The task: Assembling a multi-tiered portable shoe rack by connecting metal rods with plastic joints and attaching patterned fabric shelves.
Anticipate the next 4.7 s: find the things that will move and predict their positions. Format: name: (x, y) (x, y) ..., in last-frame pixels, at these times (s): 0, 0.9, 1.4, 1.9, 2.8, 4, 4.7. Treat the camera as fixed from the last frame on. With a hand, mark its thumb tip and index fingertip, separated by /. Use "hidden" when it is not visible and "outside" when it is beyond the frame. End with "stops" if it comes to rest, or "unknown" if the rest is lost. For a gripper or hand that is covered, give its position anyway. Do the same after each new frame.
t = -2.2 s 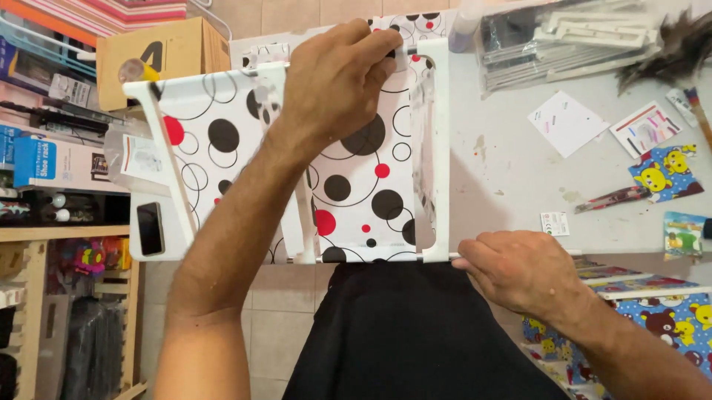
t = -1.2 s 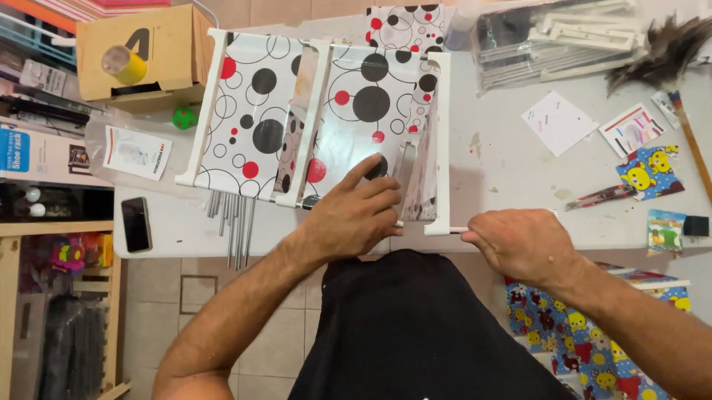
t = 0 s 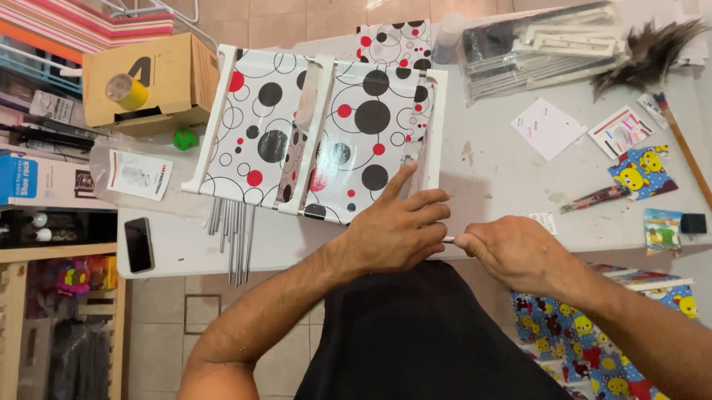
polka-dot shoe rack frame: (317, 139) (312, 146) (308, 145) (306, 145) (340, 150) (320, 162) (292, 152)
short metal rod: (451, 240) (458, 241) (462, 242) (568, 241) (208, 236) hidden hidden
polka-dot shelf with white plastic ends: (428, 139) (424, 142) (423, 138) (416, 145) (426, 206) (427, 174) (434, 162)
left hand: (445, 248)/(433, 236) (443, 251)/(439, 236) (442, 248)/(437, 237) (458, 259)/(445, 251) (209, 250)/(219, 253) (368, 83)/(376, 71) (344, 104)/(334, 106)
right hand: (457, 235)/(480, 251) (463, 248)/(478, 236) (470, 246)/(489, 240) (551, 248)/(517, 243) (359, 308)/(356, 294) (397, 86)/(403, 92) (452, 131)/(456, 107)

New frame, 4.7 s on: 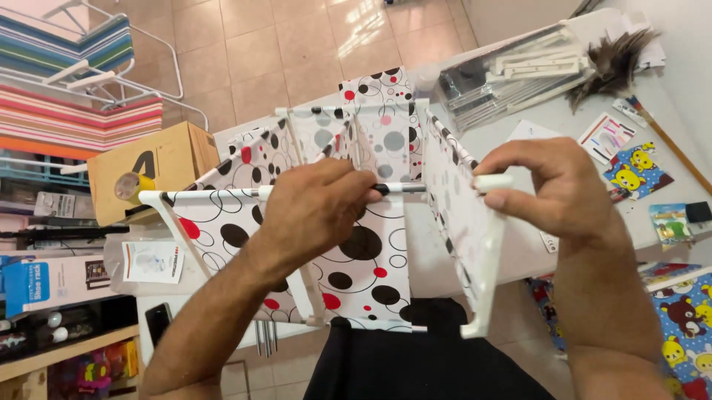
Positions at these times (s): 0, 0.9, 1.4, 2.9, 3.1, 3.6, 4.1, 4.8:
polka-dot shoe rack frame: (323, 228) (335, 163) (332, 232) (322, 267) (296, 268) (287, 290) (195, 215) (222, 217)
polka-dot shelf with white plastic ends: (462, 217) (444, 195) (447, 225) (455, 280) (455, 297) (564, 230) (550, 191) (418, 226)
small polka-dot fabric side panel: hidden hidden hidden (314, 383) outside (241, 344) (159, 282) (185, 289)
small polka-dot fabric side panel: hidden hidden hidden (381, 161) (368, 181) (396, 272) (246, 83) (264, 91)
left hand: (380, 192)/(366, 190) (316, 320)/(321, 278) (400, 262)/(390, 228) (396, 240)/(386, 248) (372, 255)/(361, 264) (238, 174)/(254, 182) outside outside/(28, 238)
right hand: (481, 196)/(479, 172) (456, 41)/(468, 51) (397, 261)/(408, 242) (391, 251)/(429, 244) (400, 267)/(445, 264) (697, 135)/(682, 148) (707, 198)/(685, 199) (495, 245)/(503, 251)

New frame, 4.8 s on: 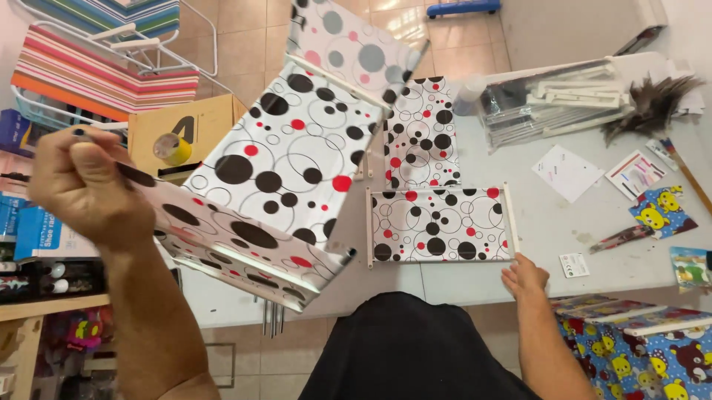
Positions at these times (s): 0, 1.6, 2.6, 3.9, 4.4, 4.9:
polka-dot shoe rack frame: (273, 172) (324, 263) (72, 336) (122, 319) (212, 274) (227, 271)
small polka-dot fabric side panel: (239, 228) (436, 239) (338, 195) (286, 147) stops
small polka-dot fabric side panel: (356, 47) (360, 121) (177, 180) (259, 224) (309, 243) (305, 249)
left hand: (83, 140)/(115, 144) (241, 229)/(232, 238) outside outside/(5, 330) (119, 245)/(135, 240) (113, 282)/(113, 271)
right hand: (516, 253)/(521, 261) (461, 267)/(488, 275) (342, 203)/(344, 207) (278, 258)/(287, 258) (317, 269)/(327, 274) (319, 255)/(318, 271)

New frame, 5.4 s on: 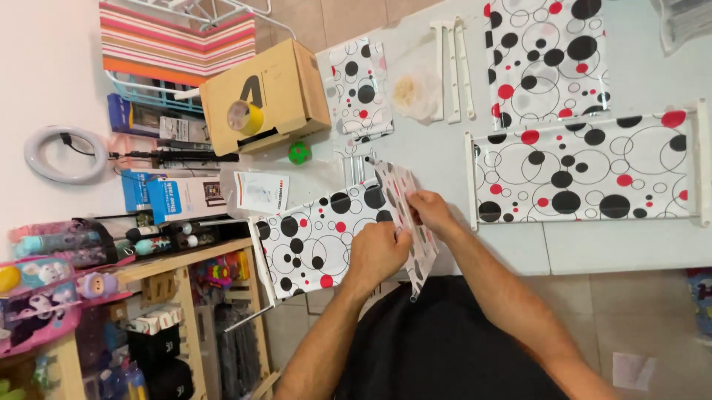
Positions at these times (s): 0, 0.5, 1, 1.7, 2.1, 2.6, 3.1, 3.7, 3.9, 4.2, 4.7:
polka-dot shoe rack frame: (328, 239) (333, 241) (371, 231) (350, 239) (350, 239) (329, 236) (327, 239) (330, 239) (329, 237) (330, 229) (332, 231)
small polka-dot fabric side panel: (406, 228) (405, 224) (298, 239) (354, 72) (364, 96) (361, 86) stops
silver metal rod: (416, 291) (415, 292) (424, 289) (434, 293) (434, 293) (417, 285) (408, 291) (413, 295) (415, 288) (422, 279) (418, 295)
left hand: (410, 233)/(396, 248) (405, 231)/(395, 254) (313, 276)/(305, 261) (343, 98)/(337, 88) (355, 95)/(334, 90) (406, 262)/(416, 247) (426, 267)/(432, 253) (432, 271)/(434, 257) (432, 270)/(434, 257) stops
right hand: (410, 191)/(408, 205) (404, 200)/(406, 203) (405, 201)/(408, 207) (498, 261)/(500, 261) (476, 299)/(477, 297) (397, 291)/(403, 284) (382, 287)/(398, 307) (392, 310)/(428, 307) (392, 293)/(422, 302) (400, 284)/(430, 290) (392, 301)/(422, 302)

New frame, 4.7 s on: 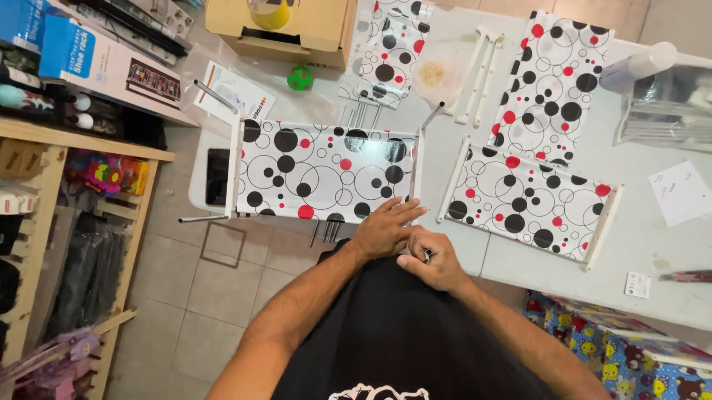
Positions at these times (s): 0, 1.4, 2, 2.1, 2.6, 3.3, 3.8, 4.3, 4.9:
polka-dot shoe rack frame: (326, 172) (515, 124) (517, 121) (514, 120) (533, 126) (540, 145) (562, 100) (568, 92) (631, 75)
silver metal rod: (426, 254) (562, 270) (536, 245) (532, 235) (559, 239) (565, 279) (596, 248) (593, 227) outside
silver metal rod: hidden hidden hidden hidden hidden (649, 196) (575, 228) (572, 210) (696, 217)
left hand: (413, 238)/(420, 228) (437, 177)/(442, 157) (505, 236)/(518, 218) (509, 236)/(515, 223) (538, 239)/(535, 230) (610, 203)/(607, 180) (568, 231)/(590, 213) (586, 221)/(584, 200) outside/(700, 200)
right hand: (398, 254)/(425, 262) (616, 269)/(594, 277) (546, 251)/(541, 259) (531, 239)/(526, 250) (553, 236)/(561, 244) (530, 280)/(533, 279) (579, 233)/(581, 236) (583, 224)/(582, 228) (701, 229)/(706, 239)

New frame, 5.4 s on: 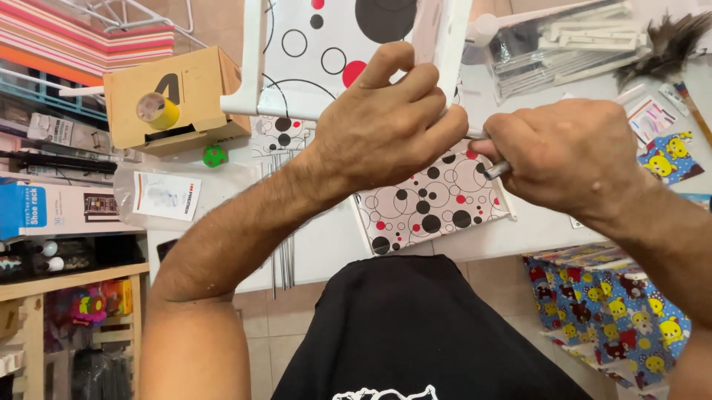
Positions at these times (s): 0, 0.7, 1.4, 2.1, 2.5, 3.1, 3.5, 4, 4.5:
polka-dot shoe rack frame: (345, 61) (360, 78) (371, 60) (352, 76) (350, 72) (364, 126) (371, 118) (364, 148) (357, 122)
silver metal rod: (528, 156) (525, 184) (530, 173) (556, 159) (485, 179) (452, 240) (495, 212) (502, 207) (476, 211)
silver metal rod: (476, 134) (457, 183) (463, 171) (489, 157) (474, 169) (443, 240) (458, 219) (459, 213) (472, 206)
silver metal rod: hidden hidden hidden (436, 204) (438, 200) (436, 231) (443, 211) (443, 204) (444, 204)
left hand: (433, 95)/(424, 127) (428, 163)/(418, 174) (446, 156)/(437, 163) (415, 129)/(415, 131) (409, 91)/(399, 92) unknown
right hand: (472, 139)/(523, 150) (462, 187)/(487, 189) (465, 177)/(489, 180) (500, 151)/(506, 159) (475, 176)/(474, 183) (454, 232)/(449, 232) (456, 213)/(443, 208) (462, 207)/(465, 213) (456, 206)/(466, 214)

